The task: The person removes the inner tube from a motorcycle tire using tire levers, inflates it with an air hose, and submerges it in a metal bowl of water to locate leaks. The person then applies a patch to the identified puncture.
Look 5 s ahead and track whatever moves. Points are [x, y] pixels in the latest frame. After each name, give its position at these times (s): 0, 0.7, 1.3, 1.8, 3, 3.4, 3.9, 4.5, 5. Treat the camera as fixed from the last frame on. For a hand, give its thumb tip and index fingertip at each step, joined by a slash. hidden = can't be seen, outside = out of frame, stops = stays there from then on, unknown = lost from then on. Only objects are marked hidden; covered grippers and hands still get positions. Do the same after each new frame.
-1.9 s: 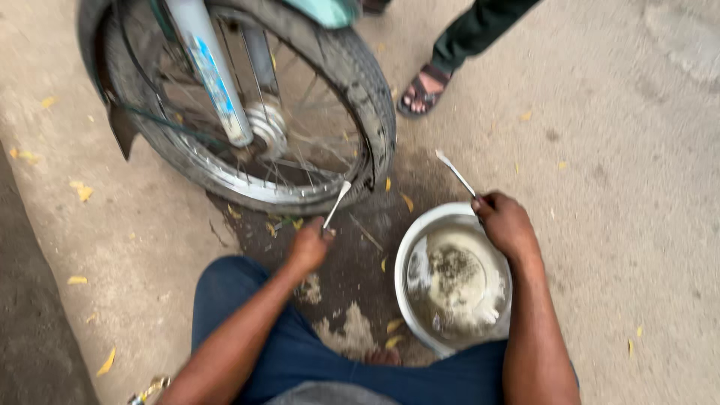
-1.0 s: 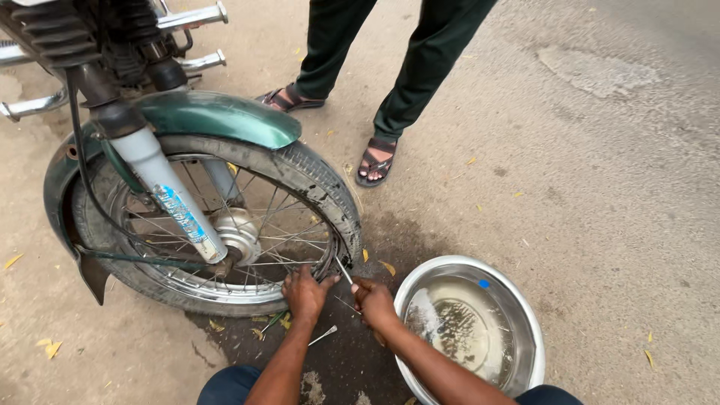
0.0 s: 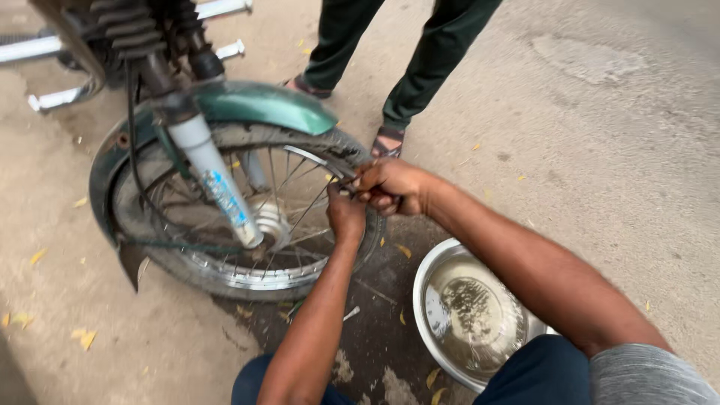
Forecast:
tire lever with red handle: [360, 188] [394, 197] [397, 219] [363, 260] [357, 221] [400, 227] [401, 236] [323, 237] [352, 230]
motorcycle front wheel with tire: [261, 223] [268, 209] [259, 214] [298, 193] [284, 220] [262, 216] stops
left hand: [363, 192]/[344, 188] [360, 237]/[340, 207] [374, 227]/[348, 225] [357, 268]/[345, 236] [390, 251]/[366, 220] [351, 263]/[327, 238] [366, 253]/[332, 226] [339, 230]/[305, 219] [353, 229]/[335, 211]
right hand: [358, 190]/[351, 186] [397, 211]/[394, 203] [396, 221]/[387, 226] [359, 269]/[361, 260] [353, 216]/[360, 215] [407, 237]/[406, 226] [402, 240]/[391, 241] [314, 230]/[322, 223] [341, 247]/[345, 239]

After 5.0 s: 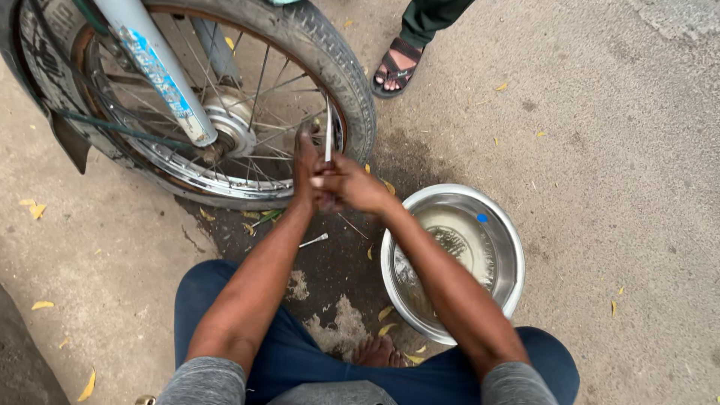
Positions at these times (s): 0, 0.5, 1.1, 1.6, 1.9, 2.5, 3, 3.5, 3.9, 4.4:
tire lever with red handle: [328, 155] [347, 146] [366, 168] [299, 173] [311, 123] [385, 186] [290, 185] [334, 257] [300, 275] [300, 275]
motorcycle front wheel with tire: [225, 121] [226, 124] [231, 111] [215, 126] [220, 125] [228, 125] [225, 128] [243, 105] [236, 114] [227, 108]
left hand: [331, 157]/[313, 135] [330, 192]/[312, 174] [341, 183]/[317, 172] [331, 146]/[310, 138] [367, 168]/[335, 131] [346, 184]/[319, 163] [335, 202]/[314, 173] [260, 196]/[251, 177] [267, 211]/[262, 200] [219, 188]/[217, 184]
right hand: [314, 173]/[320, 165] [356, 166]/[356, 161] [373, 174]/[365, 168] [298, 147]/[304, 153] [289, 132]/[318, 102] [389, 193]/[382, 191] [291, 167]/[291, 167] [341, 264]/[343, 253] [321, 244]/[320, 229] [304, 231]/[303, 215]

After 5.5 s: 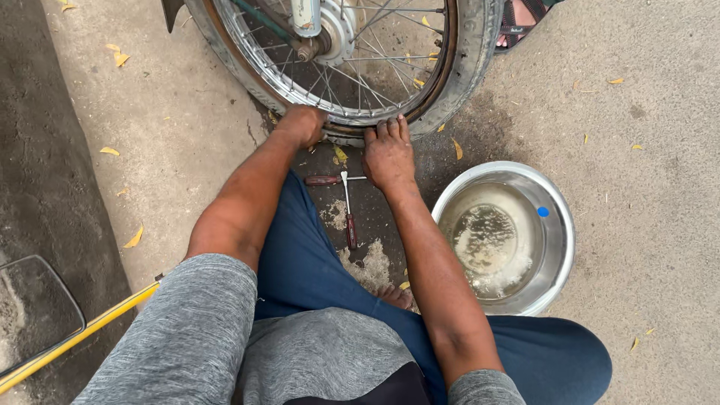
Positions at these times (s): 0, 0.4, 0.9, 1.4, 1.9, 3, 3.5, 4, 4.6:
motorcycle front wheel with tire: [331, 32] [338, 29] [342, 31] [340, 31] [328, 44] [340, 50] [342, 61] [342, 67] [335, 64]
left hand: [320, 133]/[319, 124] [306, 118]/[308, 108] [313, 113]/[313, 96] [314, 115]/[311, 103] [315, 142]/[318, 131] [320, 174]/[319, 150] [324, 179]/[317, 152] [323, 170]/[325, 161] [322, 175]/[318, 151]
right hand: [371, 146]/[373, 132] [348, 176]/[356, 162] [325, 173]/[336, 150] [314, 158]/[318, 141] [342, 154]/[347, 139] [342, 161]/[349, 153] [334, 183]/[342, 163] [338, 177]/[345, 166] [329, 191]/[337, 154]

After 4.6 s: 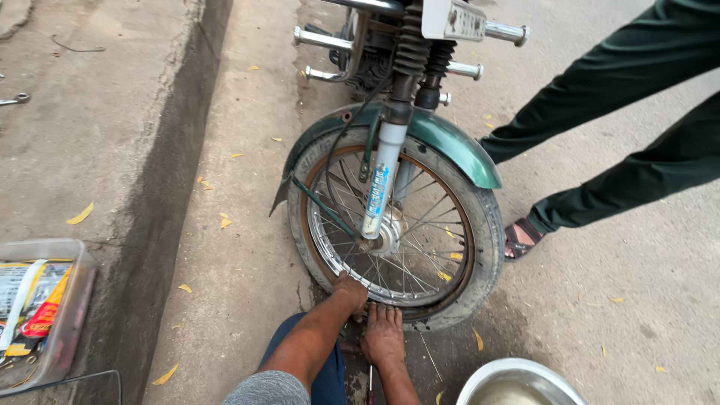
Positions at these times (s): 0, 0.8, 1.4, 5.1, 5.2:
motorcycle front wheel with tire: [385, 231] [382, 222] [378, 218] [422, 224] [410, 228]
black rubber inner tube: hidden [373, 291] [375, 287] [427, 301] [426, 298]
left hand: [357, 319]/[356, 297] [374, 294]/[364, 281] [369, 285]/[363, 279] [385, 310]/[388, 274] [378, 295]/[375, 273]
right hand: [363, 334]/[375, 301] [358, 322]/[369, 314] [471, 298]/[484, 306] [487, 169]/[527, 162] [486, 194]/[528, 174]

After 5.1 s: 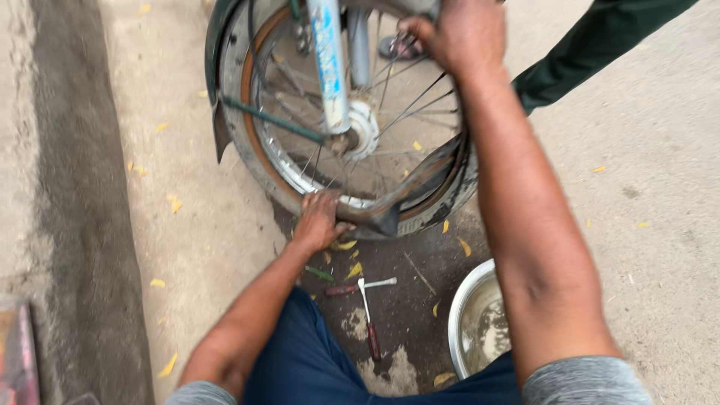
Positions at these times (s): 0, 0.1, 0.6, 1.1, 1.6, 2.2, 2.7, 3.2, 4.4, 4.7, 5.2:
motorcycle front wheel with tire: [353, 126] [344, 136] [342, 122] [337, 108] [333, 117] [332, 131] [351, 126] [348, 143] [338, 110] stops
black rubber inner tube: [388, 208] [389, 208] [407, 162] [357, 140] [368, 137] [357, 139] [349, 204] [402, 136] [429, 113] stops
left hand: [348, 231]/[339, 194] [339, 218]/[329, 197] [373, 213]/[370, 194] [357, 234]/[351, 246] [374, 261]/[361, 197] [406, 194]/[405, 193] [264, 289]/[263, 303] [412, 207]/[392, 181] [380, 160]/[375, 170] [380, 183]/[381, 176] [377, 189]/[379, 178]
right hand: [403, 30]/[450, 5] [411, 64]/[455, 21] [464, 138]/[496, 129] [451, 114]/[500, 92] [434, 178]/[462, 176] [433, 109]/[477, 95] [446, 99]/[487, 82] [460, 162]/[472, 164] [457, 130]/[471, 132] [457, 131]/[474, 129] [458, 135]/[477, 134]

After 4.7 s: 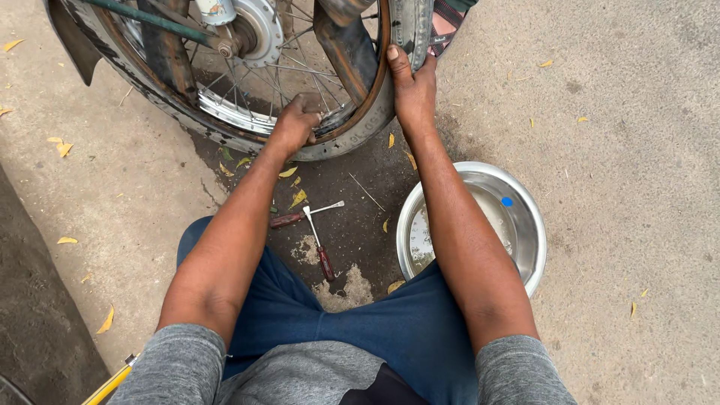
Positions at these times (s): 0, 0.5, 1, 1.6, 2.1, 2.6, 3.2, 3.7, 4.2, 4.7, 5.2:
motorcycle front wheel with tire: [253, 32] [256, 36] [249, 36] [252, 37] [250, 49] [251, 60] [283, 90] [287, 90] [273, 65] [271, 62] [278, 68]
black rubber inner tube: [347, 28] [347, 28] [347, 28] [347, 28] [347, 28] [347, 28] [347, 28] [347, 28] [342, 45] [323, 30] [329, 39]
left hand: [317, 120]/[318, 112] [314, 127]/[316, 115] [307, 121]/[306, 116] [309, 122]/[310, 114] [316, 127]/[311, 123] [314, 124]/[309, 123] [318, 108]/[319, 106] [219, 102]/[166, 108] [224, 89]/[183, 79] [240, 141]/[229, 146] [233, 131]/[230, 119]
right hand: [390, 53]/[412, 51] [392, 58]/[416, 58] [387, 59]/[413, 60] [381, 61]/[409, 66] [372, 74]/[397, 86] [371, 87]/[397, 98] [389, 89]/[409, 84] [387, 95]/[405, 91] [387, 92]/[412, 98] stops

